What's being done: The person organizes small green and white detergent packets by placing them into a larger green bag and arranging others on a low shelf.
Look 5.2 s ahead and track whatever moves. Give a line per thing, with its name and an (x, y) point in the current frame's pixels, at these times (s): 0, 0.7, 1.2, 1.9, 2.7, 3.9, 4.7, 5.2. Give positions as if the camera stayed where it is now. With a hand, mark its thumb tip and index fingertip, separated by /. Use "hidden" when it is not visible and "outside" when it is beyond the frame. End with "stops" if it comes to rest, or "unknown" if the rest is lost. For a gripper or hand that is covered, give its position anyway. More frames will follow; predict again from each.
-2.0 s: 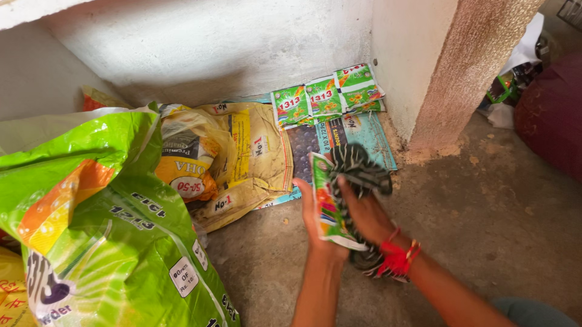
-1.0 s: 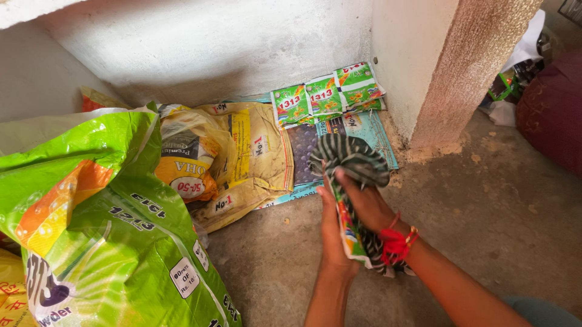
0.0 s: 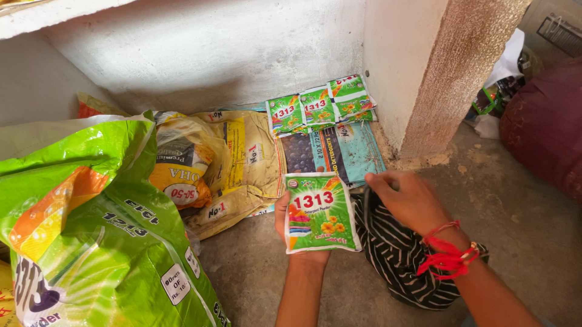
small green and white detergent packet: (319, 213) (356, 205) (336, 97) (343, 91) (348, 91) stops
small green and white detergent packet: hidden hidden hidden hidden hidden hidden (269, 123) (330, 172)
large green detergent bag: (105, 234) (105, 234) (105, 234) (105, 234) (105, 234) (142, 256) (95, 236) (95, 236)
left hand: (287, 191)/(302, 171) (338, 193)/(340, 194) (328, 107)/(327, 108) (337, 114)/(327, 112) (100, 85)/(88, 72) (89, 213)/(89, 208) (260, 146)/(206, 116) (327, 185)/(325, 176)
right hand: (368, 180)/(374, 182) (369, 174)/(372, 172) (349, 88)/(348, 75) (341, 108)/(344, 92) (141, 86)/(138, 87) (128, 203)/(127, 198) (288, 127)/(284, 113) (333, 180)/(330, 169)

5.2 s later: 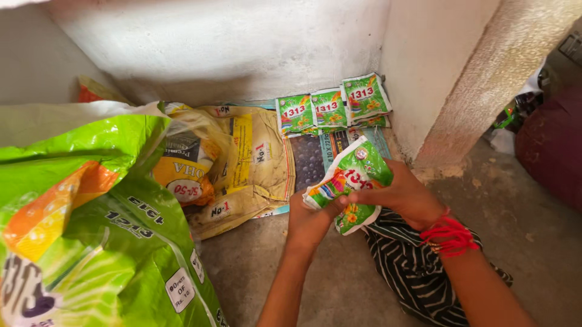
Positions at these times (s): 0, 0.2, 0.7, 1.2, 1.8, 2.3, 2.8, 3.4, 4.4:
dark green striped cloth: (414, 268) (414, 268) (414, 268) (388, 210) (394, 205) (361, 212) (383, 180) (371, 179) (336, 195)
small green and white detergent packet: (351, 184) (351, 194) (330, 219) (312, 222) (370, 211) (373, 193) (376, 174) (348, 179) hidden
left hand: (347, 198)/(344, 188) (342, 201)/(337, 200) (306, 228)/(317, 206) (265, 233)/(300, 204) (401, 245)/(380, 204) (342, 225)/(338, 199) (411, 202)/(382, 168) (371, 214)/(349, 182) (315, 175)/(330, 168)
right hand: (355, 195)/(350, 180) (354, 197)/(356, 182) (381, 244)/(413, 207) (408, 202)/(415, 180) (371, 205)/(349, 198) (360, 218)/(347, 203) (384, 189)/(358, 172) (355, 194)/(346, 176) (343, 197)/(327, 192)

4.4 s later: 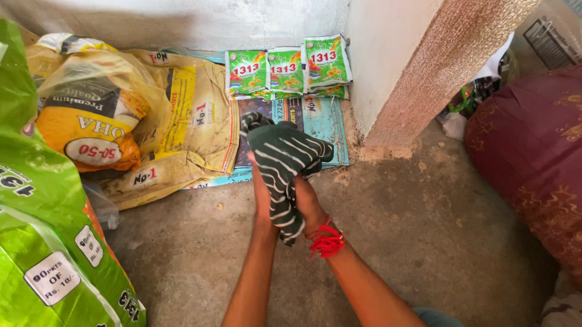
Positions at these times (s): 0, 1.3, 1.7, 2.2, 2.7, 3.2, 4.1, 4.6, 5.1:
dark green striped cloth: (284, 168) (277, 176) (279, 173) (289, 158) (353, 161) (319, 215) (337, 176) (319, 181) (345, 213)
small green and white detergent packet: hidden hidden hidden (316, 252) (241, 194) (289, 152) (303, 184) (258, 175) (236, 158)
left hand: (260, 143)/(280, 137) (283, 190)/(299, 171) (254, 167)/(267, 149) (319, 221)/(301, 186) (207, 187)/(233, 159) (293, 163)/(278, 126) (327, 201)/(304, 150) (245, 163)/(258, 148) (200, 146)/(243, 134)
right hand: (293, 170)/(277, 164) (280, 181)/(277, 166) (278, 192)/(273, 171) (288, 179)/(283, 162) (351, 151)/(350, 133) (310, 196)/(305, 179) (305, 178)/(300, 159) (303, 233)/(301, 214) (375, 171)/(383, 151)

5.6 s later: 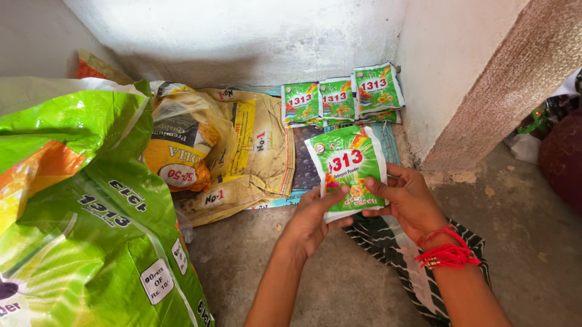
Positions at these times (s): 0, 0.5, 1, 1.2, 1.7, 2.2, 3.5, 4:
small green and white detergent packet: (348, 171) (343, 168) (338, 100) (334, 93) stops
large green detergent bag: (96, 218) (96, 218) (96, 218) (96, 218) (96, 218) (96, 218) (134, 253) (108, 258)
left hand: (344, 190)/(333, 184) (332, 177)/(329, 174) (325, 118)/(322, 117) (324, 112)/(316, 99) (328, 119)/(323, 107) (28, 58)/(22, 62) (121, 185)/(127, 178) (72, 191)/(62, 183)
right hand: (367, 180)/(362, 171) (364, 178)/(365, 165) (362, 116)/(369, 102) (346, 126)/(340, 100) (341, 115)/(332, 99) (134, 58)/(120, 57) (137, 198)/(141, 186) (93, 189)/(95, 174)

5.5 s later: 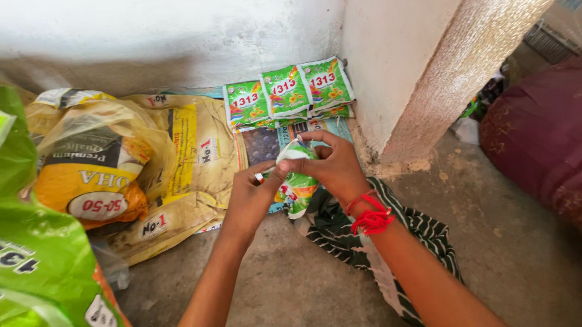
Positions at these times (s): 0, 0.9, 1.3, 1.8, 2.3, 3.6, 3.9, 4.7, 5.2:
dark green striped cloth: (387, 245) (387, 245) (387, 245) (387, 245) (387, 245) (372, 248) (359, 218) (262, 235) (311, 220)
small green and white detergent packet: (296, 182) (287, 196) (272, 190) (284, 193) (281, 192) (257, 206) (275, 218) (279, 182) (282, 159)
left hand: (283, 165)/(288, 174) (273, 191)/(269, 180) (244, 177)/(248, 182) (262, 184)/(269, 172) (270, 181)/(267, 177) (217, 210)/(255, 179) (224, 206)/(282, 187) (283, 221)/(294, 179) (258, 190)/(274, 154)
right hand: (290, 166)/(297, 142) (280, 169)/(280, 169) (287, 169)/(275, 160) (296, 181)/(293, 162) (286, 178)/(280, 166) (353, 246)/(351, 205) (362, 189)/(358, 181) (301, 224)/(272, 194) (319, 213)/(292, 201)

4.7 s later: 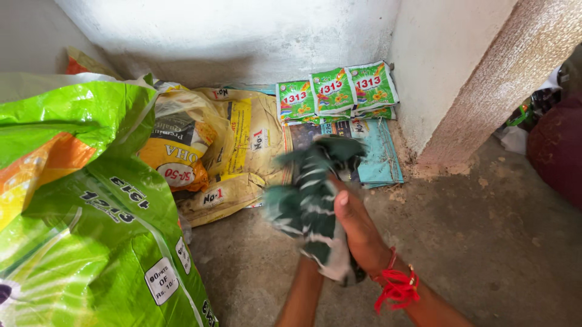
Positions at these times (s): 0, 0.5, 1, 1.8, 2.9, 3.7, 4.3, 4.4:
dark green striped cloth: (314, 200) (354, 198) (319, 212) (340, 219) (317, 210) (345, 196) (341, 206) (350, 201)
small green and white detergent packet: (327, 162) (332, 142) (368, 176) (290, 214) (305, 166) hidden hidden hidden
left hand: (329, 195)/(338, 164) (311, 164)/(324, 139) (360, 205)/(362, 157) (299, 198)/(320, 197) (320, 181)/(296, 148) (348, 219)/(346, 193) (327, 199)/(338, 188) (346, 202)/(353, 188)
right hand: (345, 197)/(319, 173) (360, 194)/(333, 184) (362, 194)/(347, 181) (355, 179)/(346, 173) (341, 196)/(318, 193) (354, 188)/(335, 181) (345, 199)/(330, 188) (348, 195)/(332, 184)

